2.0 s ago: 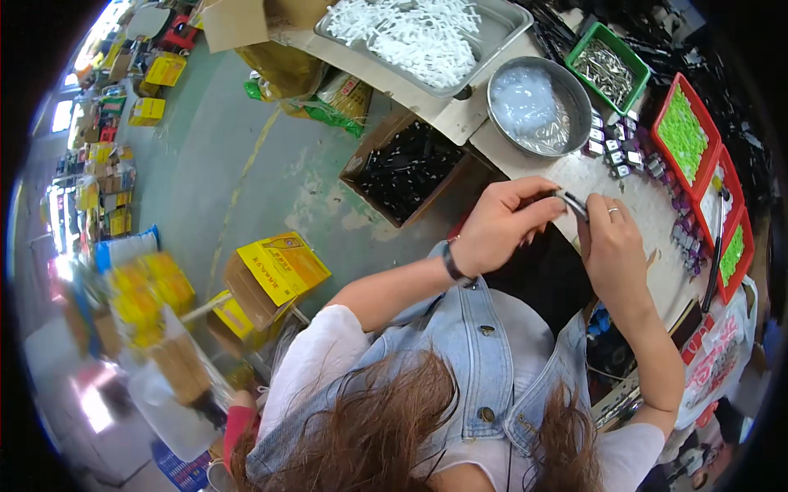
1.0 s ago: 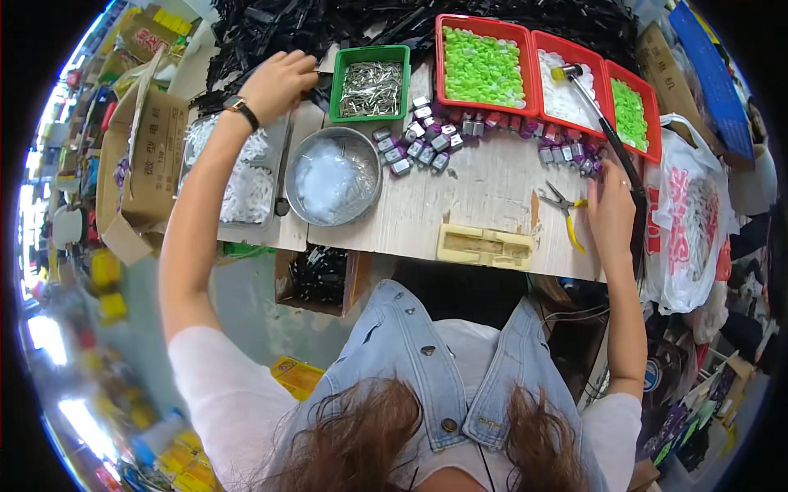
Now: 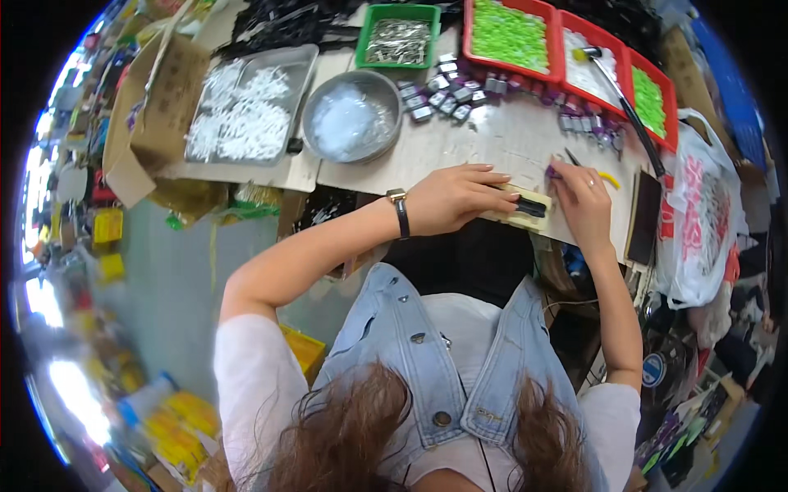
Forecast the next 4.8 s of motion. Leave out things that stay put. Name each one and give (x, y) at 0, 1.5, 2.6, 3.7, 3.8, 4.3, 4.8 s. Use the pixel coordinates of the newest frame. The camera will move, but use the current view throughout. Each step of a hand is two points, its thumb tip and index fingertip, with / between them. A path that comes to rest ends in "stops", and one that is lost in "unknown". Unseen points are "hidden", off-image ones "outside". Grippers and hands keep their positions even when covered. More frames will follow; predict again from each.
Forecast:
black plastic housing half: (522, 204) (492, 190) stops
small motor with purple cap: (552, 173) (557, 173) (471, 188) stops
left hand: (482, 216)/(516, 203) (398, 37)/(392, 30) (410, 29)/(405, 27) (490, 206)/(487, 195) (493, 212)/(486, 201) (484, 219)/(487, 210) (481, 232)/(479, 228)
right hand: (559, 180)/(559, 163) (561, 185)/(567, 172) (511, 49)/(510, 38) (507, 197)/(505, 183) (508, 203)/(510, 193) stops

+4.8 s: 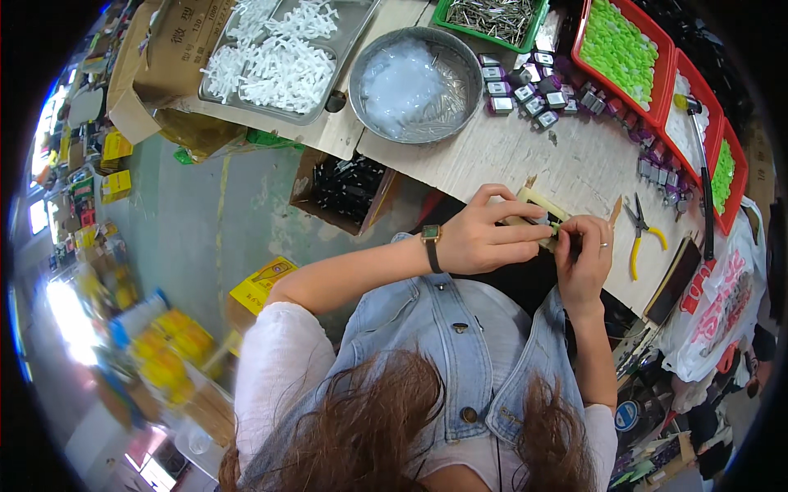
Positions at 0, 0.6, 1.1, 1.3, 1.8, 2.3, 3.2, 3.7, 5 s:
small white gear: hidden hidden hidden hidden (572, 246) (565, 236) stops
left hand: (525, 253)/(526, 250) (529, 260)/(543, 256) (561, 254)/(566, 243) (582, 250)/(582, 238) (565, 252)/(561, 235) outside outside (580, 145)/(577, 132) (570, 263)/(577, 248)
right hand: (562, 229)/(568, 224) (681, 156)/(686, 146) (679, 119)/(681, 115) (676, 133)/(675, 131) (575, 247)/(585, 241) (571, 240)/(576, 234) (743, 197)/(744, 190) (727, 189)/(726, 186) (576, 277)/(583, 267)

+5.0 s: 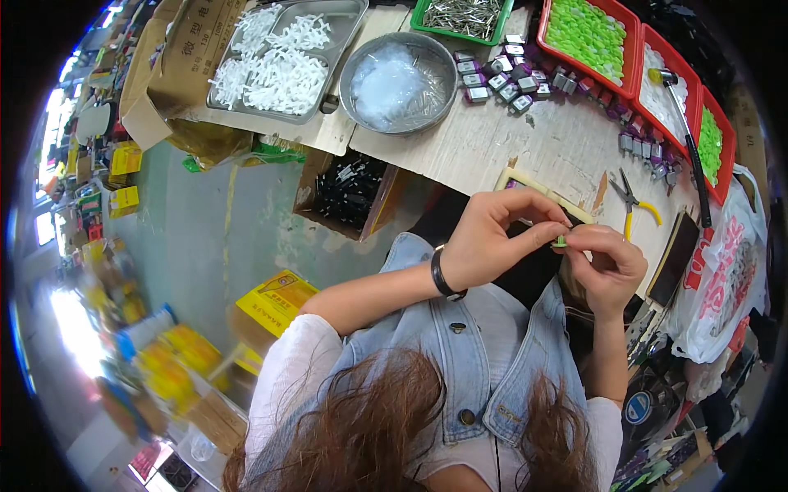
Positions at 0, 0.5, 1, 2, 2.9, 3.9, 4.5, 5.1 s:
small green gear: (560, 242) (554, 215) hidden hidden hidden (551, 211) stops
white plastic plunger: hidden hidden hidden hidden hidden hidden (704, 198) (577, 186)
left hand: (554, 232)/(561, 218) (506, 36)/(505, 28) (526, 225)/(552, 199) (513, 233)/(546, 202) (329, 34)/(337, 15) (305, 5)/(296, 2) (417, 108)/(420, 103) (513, 172)/(517, 159)
right hand: (565, 251)/(570, 238) (567, 228)/(571, 216) (563, 220)/(575, 203) (557, 219)/(562, 207) (652, 236)/(663, 220) (745, 261)/(744, 254) (713, 218)/(714, 199) (584, 200)/(583, 178)

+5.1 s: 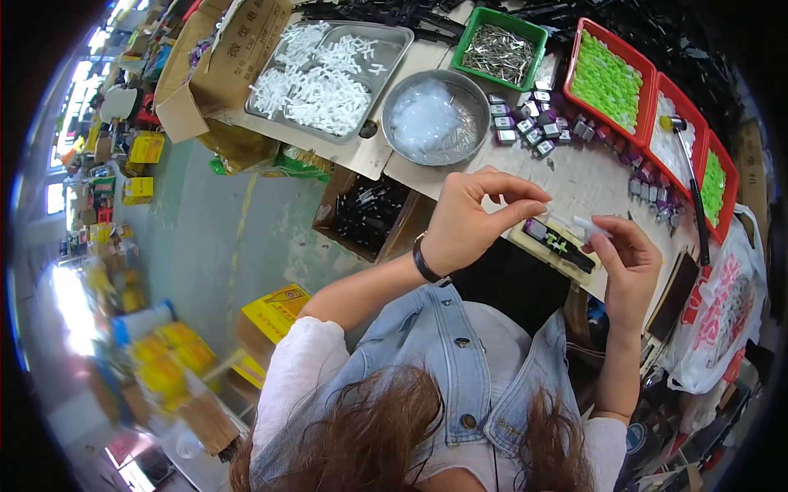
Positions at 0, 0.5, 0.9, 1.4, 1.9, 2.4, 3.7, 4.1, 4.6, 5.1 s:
small mallet with black handle: (693, 181) (693, 181) (693, 181) (693, 181) (693, 181) (693, 181) (695, 182) (633, 292) (597, 312) (605, 267)
white plastic plunger: (589, 226) (601, 261) (580, 257) (584, 259) (583, 261) (586, 266) hidden hidden hidden hidden
thin metal spring: (557, 218) (577, 242) hidden hidden hidden hidden hidden hidden hidden hidden
left hand: (534, 211)/(538, 199) (561, 241)/(560, 227) (558, 253)/(569, 233) (556, 257)/(570, 251) (550, 263)/(567, 249) (556, 266)/(570, 253) (546, 248)/(575, 228) (547, 238)/(571, 224) (546, 239)/(573, 223) (539, 255)/(557, 230)
right hand: (594, 239)/(594, 219) (604, 267)/(608, 259) (594, 267)/(595, 269) (589, 266)/(600, 271) (583, 270)/(601, 272) (704, 100)/(694, 86) (698, 219)/(713, 206) (640, 312)/(629, 317) (588, 325)/(593, 332) (598, 287)/(599, 294)

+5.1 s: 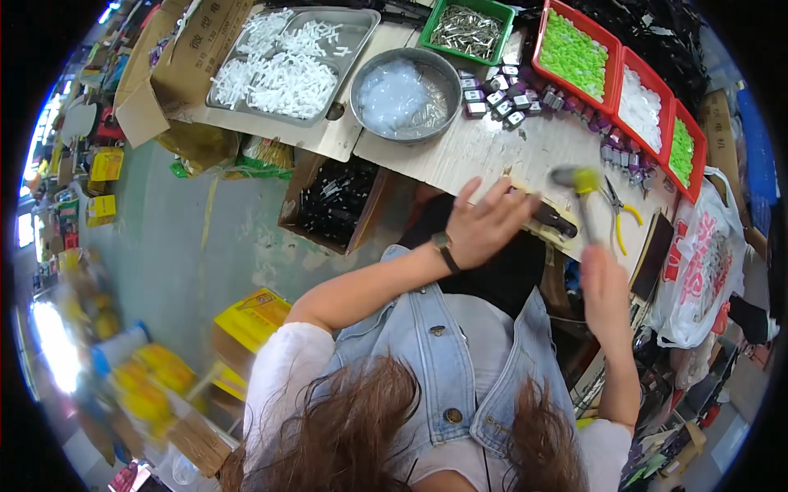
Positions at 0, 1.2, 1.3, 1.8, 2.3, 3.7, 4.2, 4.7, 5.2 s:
yellow-handled pliers: (617, 207) (630, 206) (637, 199) (642, 218) (591, 199) (391, 204) (626, 225) (634, 221) (634, 221)
small mallet with black handle: (587, 231) (662, 147) stops
black plastic housing half: hidden (503, 177) (496, 177) (495, 180) (513, 199) (312, 227) hidden hidden hidden
black plastic housing cover: (549, 216) (507, 178) (500, 177) (500, 180) (516, 199) (319, 224) hidden hidden hidden
black plastic housing half: hidden hidden hidden hidden hidden hidden hidden (475, 54) (552, 218)
left hand: (518, 226)/(535, 199) (485, 110)/(514, 131) (481, 111)/(508, 130) (494, 175)/(501, 172) (514, 140)/(538, 147) (336, 228)/(339, 207) outside (457, 76)/(475, 61) (536, 215)/(555, 185)
right hand: (583, 250)/(584, 258) (624, 213)/(633, 196) (634, 209)/(633, 195) (663, 241)/(654, 211) (573, 207)/(570, 200) (423, 210)/(425, 195) (615, 235)/(627, 226) (599, 157)/(608, 157) (597, 151)/(606, 146)

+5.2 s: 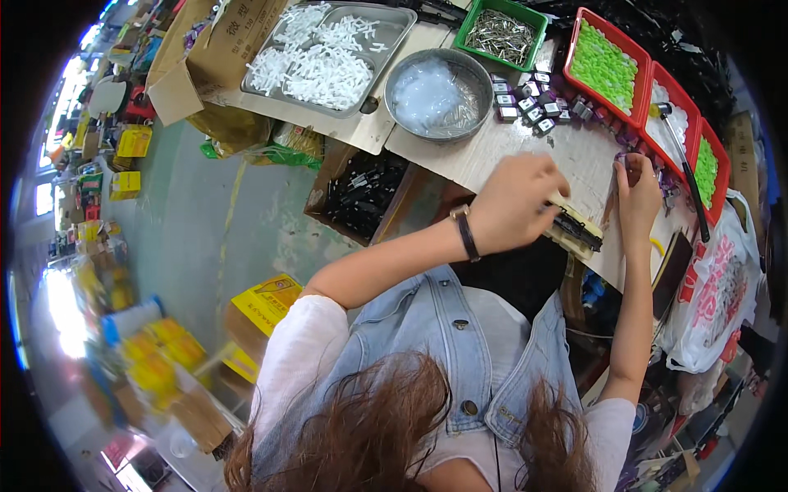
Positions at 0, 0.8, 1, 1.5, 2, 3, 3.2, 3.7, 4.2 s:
small motor with purple cap: (622, 160) (616, 176) (615, 180) (531, 200) (538, 202) stops
small green gear: hidden hidden hidden hidden hidden (579, 218) (582, 222) (585, 236) (578, 234)
small metal axle pin: hidden hidden hidden hidden hidden (562, 214) (567, 220) (576, 235) (574, 229)
left hand: (555, 223)/(576, 194) (503, 28)/(501, 28) (511, 25)/(505, 19) (506, 33)/(499, 28) (509, 18)/(505, 14) (558, 224)/(554, 218) (561, 228)/(555, 222) (570, 244)/(566, 235) (567, 247)/(567, 235)
right hand: (620, 163)/(629, 159) (617, 181)/(622, 175) (609, 195)/(615, 185) (538, 214)/(544, 196) (604, 72)/(606, 68) (582, 226)/(585, 211) (582, 231)/(585, 217) (583, 248)/(592, 241) (579, 241)/(586, 231)

